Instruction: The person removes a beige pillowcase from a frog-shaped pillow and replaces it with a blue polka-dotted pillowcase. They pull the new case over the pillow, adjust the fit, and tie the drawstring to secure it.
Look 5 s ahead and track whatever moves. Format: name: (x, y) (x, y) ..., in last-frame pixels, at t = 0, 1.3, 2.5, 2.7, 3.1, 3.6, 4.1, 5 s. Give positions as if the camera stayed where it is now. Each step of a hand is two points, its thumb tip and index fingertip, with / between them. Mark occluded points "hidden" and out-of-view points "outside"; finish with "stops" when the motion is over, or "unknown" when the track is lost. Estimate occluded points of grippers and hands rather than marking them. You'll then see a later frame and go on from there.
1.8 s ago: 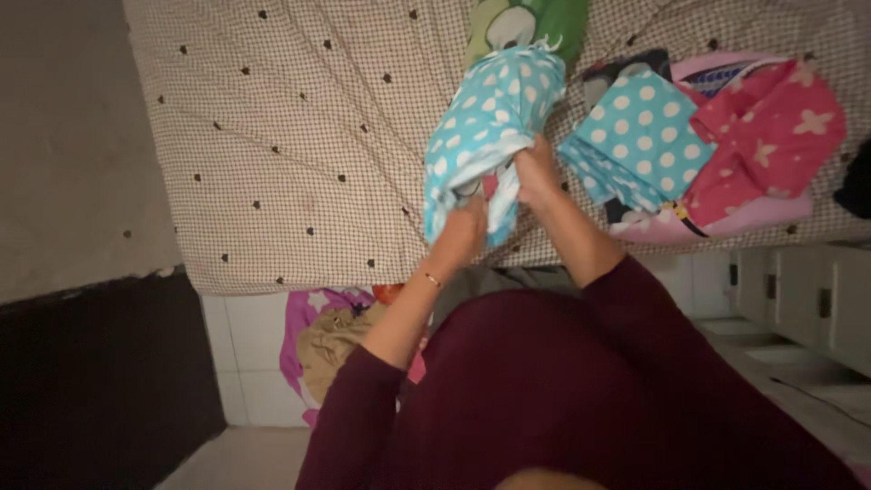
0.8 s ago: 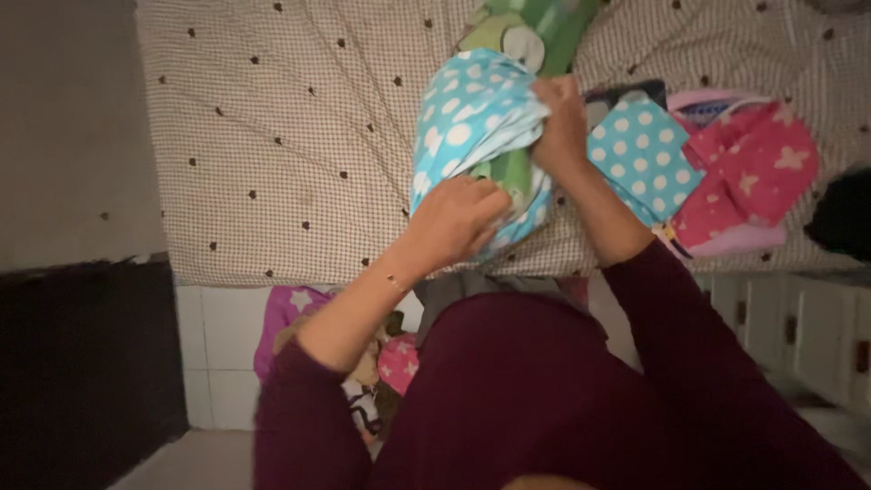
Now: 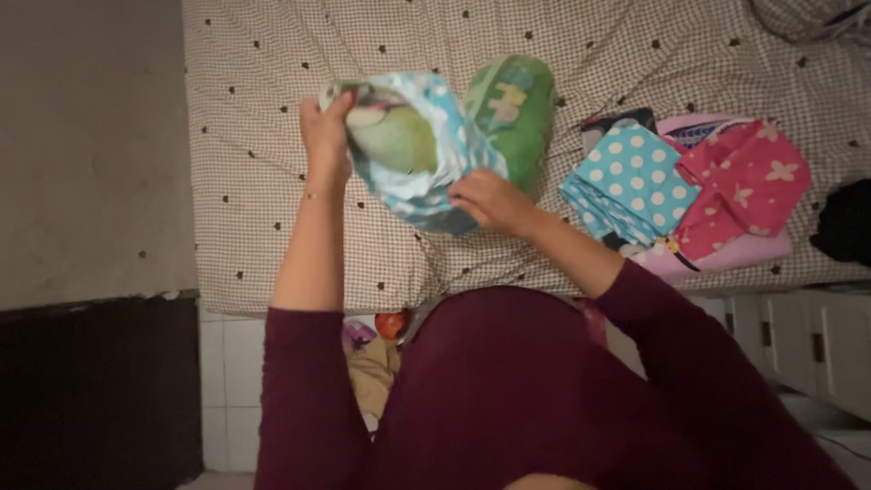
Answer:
blue polka-dot bolster pillowcase: (433, 152) (311, 217) (330, 133) (329, 129) (342, 142) (328, 142) (334, 148) (336, 162)
green frog-print bolster pillow: (483, 129) (376, 173) (436, 196) (417, 210) (396, 249) (381, 258) (406, 280) (414, 254)
left hand: (345, 92)/(334, 93) (192, 262)/(162, 271) (382, 212)/(375, 205) (371, 209)/(365, 195) (322, 222)/(314, 227) (311, 229)/(316, 226) (343, 205)/(334, 198) (325, 206)/(318, 203)
right hand: (460, 196)/(458, 188) (419, 143)/(432, 151) (436, 219)/(435, 191) (427, 213)/(432, 196) (385, 206)/(390, 196) (375, 224)/(375, 219) (363, 188)/(367, 183) (420, 191)/(424, 178)

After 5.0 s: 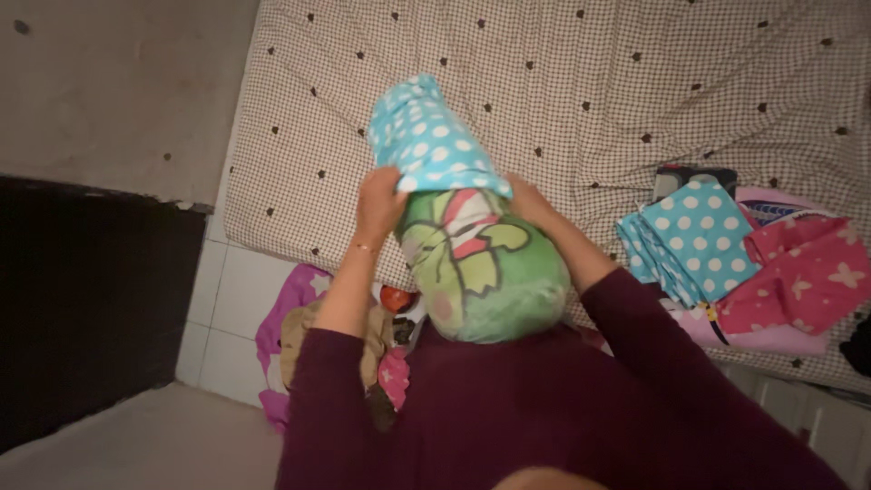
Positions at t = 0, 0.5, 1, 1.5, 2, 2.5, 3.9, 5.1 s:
blue polka-dot bolster pillowcase: (427, 139) (413, 137) (480, 130) (454, 117) (456, 84) (464, 131) (491, 174) (517, 192)
green frog-print bolster pillow: (476, 256) (465, 248) (477, 239) (505, 235) (505, 214) (527, 244) (573, 71) (539, 77)
left hand: (410, 184)/(403, 179) (372, 183)/(371, 178) (429, 175)/(435, 178) (441, 189)/(434, 179) (405, 168)/(406, 153) (438, 199)/(432, 183) (505, 73)/(508, 63) (480, 180)/(469, 170)
right hand: (496, 192)/(503, 179) (479, 175)/(471, 170) (493, 156)/(492, 137) (556, 174)/(556, 159) (552, 136)/(554, 127) (547, 169)/(545, 163) (651, 72)/(643, 51) (609, 131)/(600, 150)

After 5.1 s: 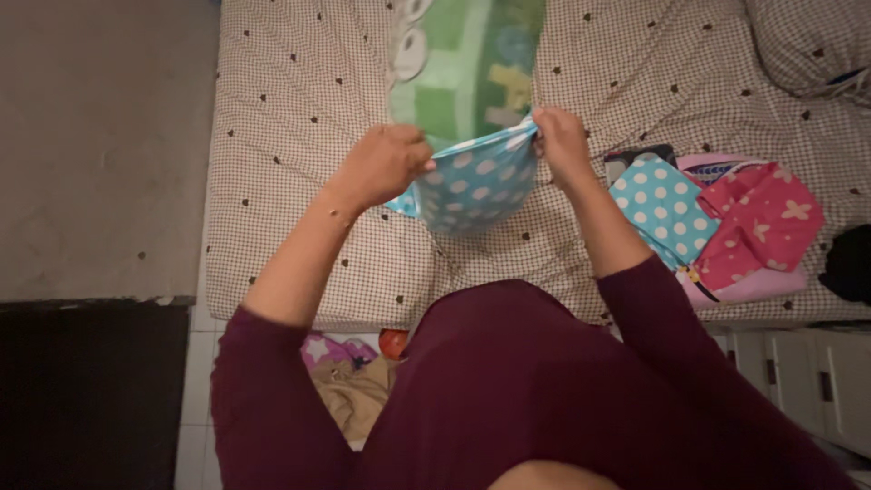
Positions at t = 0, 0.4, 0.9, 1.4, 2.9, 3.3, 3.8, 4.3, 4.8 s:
blue polka-dot bolster pillowcase: (474, 181) (475, 200) (481, 209) (464, 220) (508, 80) (509, 83) (511, 80) (503, 97) (495, 112)
green frog-print bolster pillow: (465, 75) (498, 75) (528, 64) (530, 100) (494, 240) (497, 228) (505, 227) (498, 232) (501, 236)
left hand: (436, 175)/(425, 169) (411, 177)/(408, 161) (418, 128)/(422, 122) (450, 55)/(466, 55) (493, 157)/(488, 153) (481, 155)/(476, 156) (504, 147)/(496, 147) (459, 166)/(454, 153) (444, 223)/(452, 217)
right hand: (540, 111)/(537, 129) (604, 121)/(589, 129) (562, 96)/(547, 92) (565, 81)/(550, 73) (482, 192)/(477, 175) (509, 183)/(514, 171) (497, 155)/(507, 147) (532, 188)/(522, 158) (546, 176)/(538, 159)

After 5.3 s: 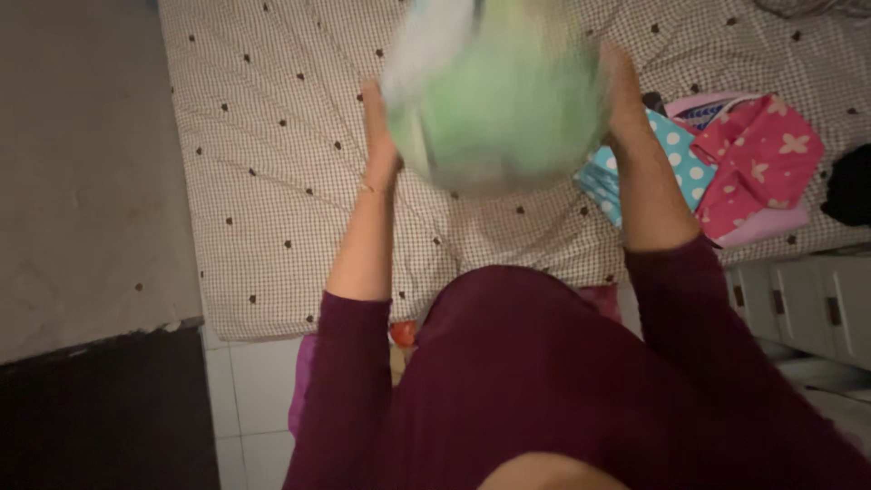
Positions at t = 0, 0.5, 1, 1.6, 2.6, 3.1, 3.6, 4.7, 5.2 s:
blue polka-dot bolster pillowcase: (470, 139) (478, 198) (445, 191) (457, 149) (456, 135) (455, 121) (459, 105) (463, 147) (484, 203)
green frog-print bolster pillow: (495, 95) (480, 83) (529, 56) (468, 24) (486, 262) (473, 243) (493, 215) (515, 246) (549, 303)
left hand: (412, 120)/(401, 115) (364, 97)/(354, 98) outside/(228, 34) outside (438, 253)/(430, 242) (430, 231)/(438, 225) (444, 239)/(451, 235) (458, 261)/(460, 239) (504, 286)/(507, 271)
right hand: (556, 127)/(551, 108) (563, 55)/(567, 23) outside (546, 5)/outside (516, 220)/(516, 217) (511, 192)/(508, 190) (551, 213)/(554, 204) (602, 199)/(594, 177) (492, 329)/(492, 302)

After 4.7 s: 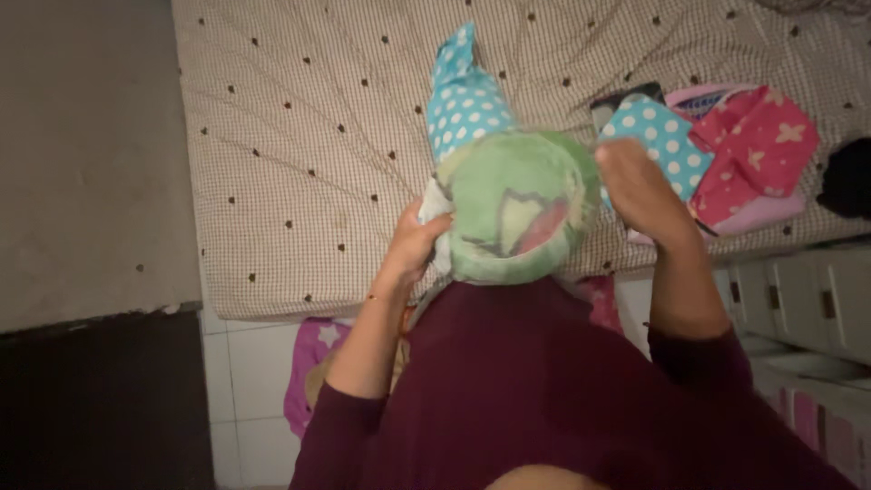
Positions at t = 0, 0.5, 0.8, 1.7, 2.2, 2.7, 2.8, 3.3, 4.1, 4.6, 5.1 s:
blue polka-dot bolster pillowcase: (465, 103) (485, 161) (474, 138) (452, 99) (454, 111) (453, 128) (454, 116) (449, 72) (465, 67) (460, 14) (475, 78)
green frog-print bolster pillow: (514, 204) (545, 261) (549, 191) (480, 184) (493, 238) (504, 242) (500, 226) (465, 233) (502, 182) (480, 68) (464, 160)
left hand: (457, 217)/(460, 198) (502, 244)/(505, 229) (520, 195)/(531, 166) (453, 221)/(451, 210) (471, 200)/(469, 195) (502, 215)/(499, 198) (495, 194)/(489, 180) (490, 158)/(495, 144) (487, 134)/(477, 111) (470, 94)/(435, 68) (459, 191)/(450, 170)
right hand: (600, 156)/(594, 136) (489, 288)/(489, 261) (507, 172)/(522, 145) (498, 154)/(507, 148) (502, 219)/(498, 219) (507, 220)/(508, 221) (504, 206)/(507, 204) (464, 198)/(469, 178) (525, 204)/(523, 202) (482, 166)/(485, 162) (490, 191)/(487, 168)

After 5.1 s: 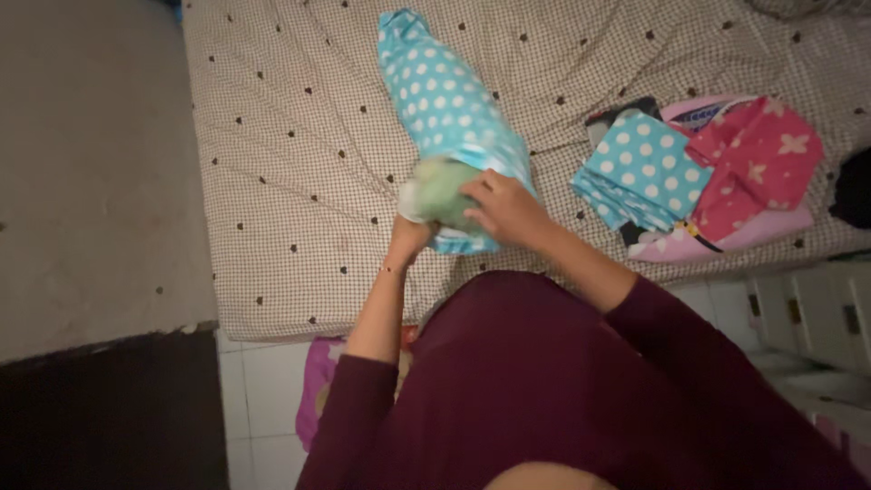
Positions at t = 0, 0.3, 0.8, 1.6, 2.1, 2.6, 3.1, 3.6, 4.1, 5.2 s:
blue polka-dot bolster pillowcase: (453, 116) (461, 136) (490, 60) (452, 94) (445, 102) (436, 107) (438, 120) (440, 119) (453, 106) (459, 128)
green frog-print bolster pillow: (446, 193) (472, 256) (480, 229) (490, 192) (479, 196) hidden hidden hidden hidden hidden
left hand: (445, 222)/(436, 201) (471, 278)/(465, 258) (483, 145)/(476, 127) (470, 171)/(464, 165) (469, 187)/(464, 160) (506, 185)/(506, 168) (477, 227)/(476, 220) (465, 213)/(465, 210) (502, 203)/(520, 212) (496, 232)/(503, 225)
right hand: (469, 224)/(465, 203) (490, 283)/(475, 252) (460, 68)/(466, 29) (503, 221)/(507, 218) (513, 221)/(510, 227) (630, 261)/(601, 278) (655, 117)/(629, 153) (470, 201)/(471, 198) (494, 218)/(500, 214) (506, 225)/(509, 229)

